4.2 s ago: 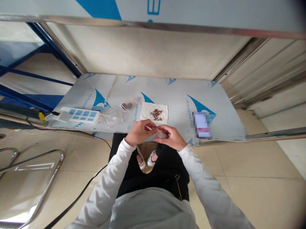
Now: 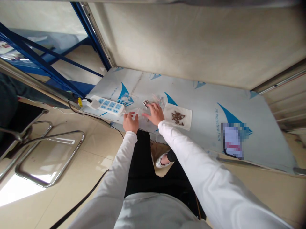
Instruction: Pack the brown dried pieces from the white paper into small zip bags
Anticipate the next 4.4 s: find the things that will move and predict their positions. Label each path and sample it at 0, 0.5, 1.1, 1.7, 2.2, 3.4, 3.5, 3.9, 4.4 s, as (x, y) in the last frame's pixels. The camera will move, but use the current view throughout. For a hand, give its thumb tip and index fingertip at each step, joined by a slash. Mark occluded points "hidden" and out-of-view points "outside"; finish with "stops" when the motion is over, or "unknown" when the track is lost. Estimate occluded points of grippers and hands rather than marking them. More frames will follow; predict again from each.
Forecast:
small clear zip bag: (147, 117) (159, 114) (181, 110) (141, 112) stops
small clear zip bag: hidden hidden hidden hidden (154, 100) (177, 135) (177, 137) (175, 142) (174, 141)
left hand: (137, 115)/(135, 114) (145, 115)/(143, 115) (150, 121)/(150, 122) (138, 127)/(139, 127) (136, 133)/(137, 132) (178, 138)/(180, 139) (179, 138)/(182, 140) (181, 144)/(180, 143) (178, 144)/(175, 147)
right hand: (144, 112)/(147, 105) (156, 116)/(158, 108) (180, 111)/(180, 112) (139, 113)/(144, 101) (155, 101)/(154, 101) (183, 146)/(180, 138) (181, 146)/(178, 139) (179, 149)/(178, 139) (178, 149)/(173, 146)

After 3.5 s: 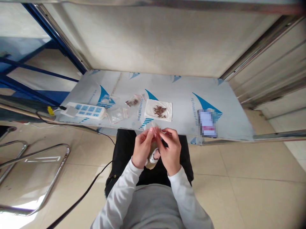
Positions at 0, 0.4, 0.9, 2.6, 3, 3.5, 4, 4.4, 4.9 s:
small clear zip bag: (155, 128) (153, 134) (153, 133) (156, 146) (156, 139) (154, 136) (152, 130) (163, 106) (159, 106)
left hand: (156, 129)/(160, 130) (158, 134)/(159, 133) (156, 135)/(155, 138) unknown
right hand: (159, 136)/(156, 130) (159, 139)/(157, 130) (157, 139)/(153, 137) (149, 158)/(150, 134) (150, 148)/(151, 130) (151, 143)/(151, 130) (149, 136)/(152, 120) (164, 113)/(164, 105) (162, 108)/(162, 107)

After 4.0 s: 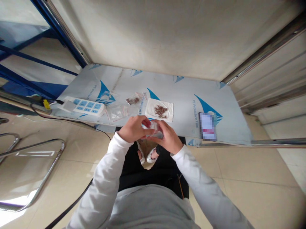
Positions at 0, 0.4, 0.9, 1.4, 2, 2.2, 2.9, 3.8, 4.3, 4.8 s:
small clear zip bag: (154, 130) (164, 107) (161, 106) (162, 105) (129, 113) (116, 108) hidden (120, 111) stops
small clear zip bag: (129, 101) (129, 101) (129, 101) (129, 101) (129, 101) (129, 101) (133, 97) (162, 131) (161, 139) (162, 141)
left hand: (151, 130)/(149, 127) (144, 131)/(141, 134) (141, 134)/(139, 136) (141, 134)/(138, 137) (134, 108)/(134, 110) (120, 103)/(115, 98) (135, 95)/(131, 93) (162, 129)/(161, 132) (162, 136)/(161, 139) (161, 144)/(158, 150)
right hand: (150, 136)/(153, 120) (165, 113)/(165, 106) (163, 108)/(163, 107) (166, 106)/(162, 101) (149, 122)/(161, 102) (160, 129)/(168, 115) (179, 152)/(181, 143) (169, 138)/(162, 130) (165, 145)/(162, 135) (169, 144)/(166, 145)

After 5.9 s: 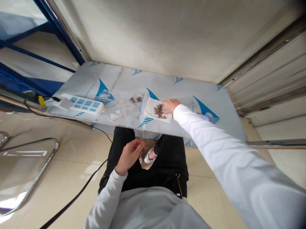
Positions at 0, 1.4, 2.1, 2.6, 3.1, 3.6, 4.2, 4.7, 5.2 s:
small clear zip bag: (164, 109) (158, 116) (127, 111) stops
small clear zip bag: (133, 100) (133, 100) (133, 100) (134, 99) (137, 95) (143, 96) (150, 117) (160, 138) (160, 141)
left hand: (145, 142)/(145, 147) (159, 133)/(153, 120) (133, 114)/(126, 106) (131, 114)/(130, 107) (130, 115)/(127, 107) (131, 107)/(127, 101) (148, 122)/(154, 121) (163, 139)/(164, 140) (158, 142)/(158, 144)
right hand: (164, 113)/(163, 107) (165, 103)/(154, 108) (144, 97)/(142, 96) (138, 96)/(139, 95) (140, 91)/(142, 91) (142, 91)/(144, 85) (149, 120)/(149, 118) (161, 142)/(160, 146) (167, 141)/(164, 143)

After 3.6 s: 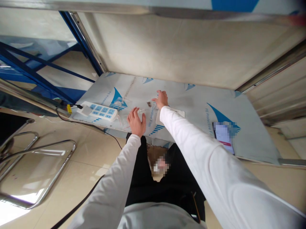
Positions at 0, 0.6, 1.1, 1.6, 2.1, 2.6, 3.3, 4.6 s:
small clear zip bag: (154, 104) (163, 126) (175, 148) (174, 152) (178, 152) (178, 130) (175, 113) (140, 115)
small clear zip bag: (149, 104) (149, 104) (149, 104) (149, 104) (149, 104) (149, 104) (149, 104) (154, 97)
left hand: (143, 115)/(139, 109) (161, 131)/(166, 130) (177, 151)/(178, 151) (171, 153)/(172, 154) (180, 146)/(176, 152) (162, 138)/(158, 144) (145, 150)/(144, 152) (140, 144)/(141, 145)
right hand: (153, 99)/(155, 92) (163, 130)/(162, 127) (175, 153)/(174, 157) (181, 153)/(178, 154) (172, 166)/(173, 138) (176, 135)/(175, 127) (181, 115)/(175, 110) (157, 97)/(158, 97)

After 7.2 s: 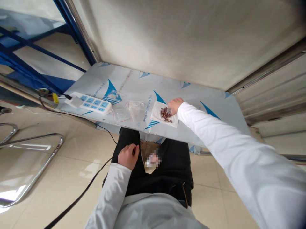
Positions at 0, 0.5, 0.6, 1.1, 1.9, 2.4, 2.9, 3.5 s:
small clear zip bag: (170, 109) (164, 104) (154, 101) (131, 111) (136, 106) (139, 105) (140, 104) (171, 128)
left hand: (137, 146)/(135, 151) (137, 146)/(136, 151) (138, 146)/(137, 151) (137, 145)/(137, 148) (136, 115)/(132, 108) (142, 108)/(136, 102) (145, 108)/(144, 107) (169, 131)/(167, 129)
right hand: (172, 114)/(170, 108) (162, 109)/(163, 101) (151, 106)/(154, 98) (125, 114)/(133, 103) (162, 146)/(160, 139) (171, 148)/(167, 143) (173, 142)/(168, 139) (169, 128)/(167, 127)

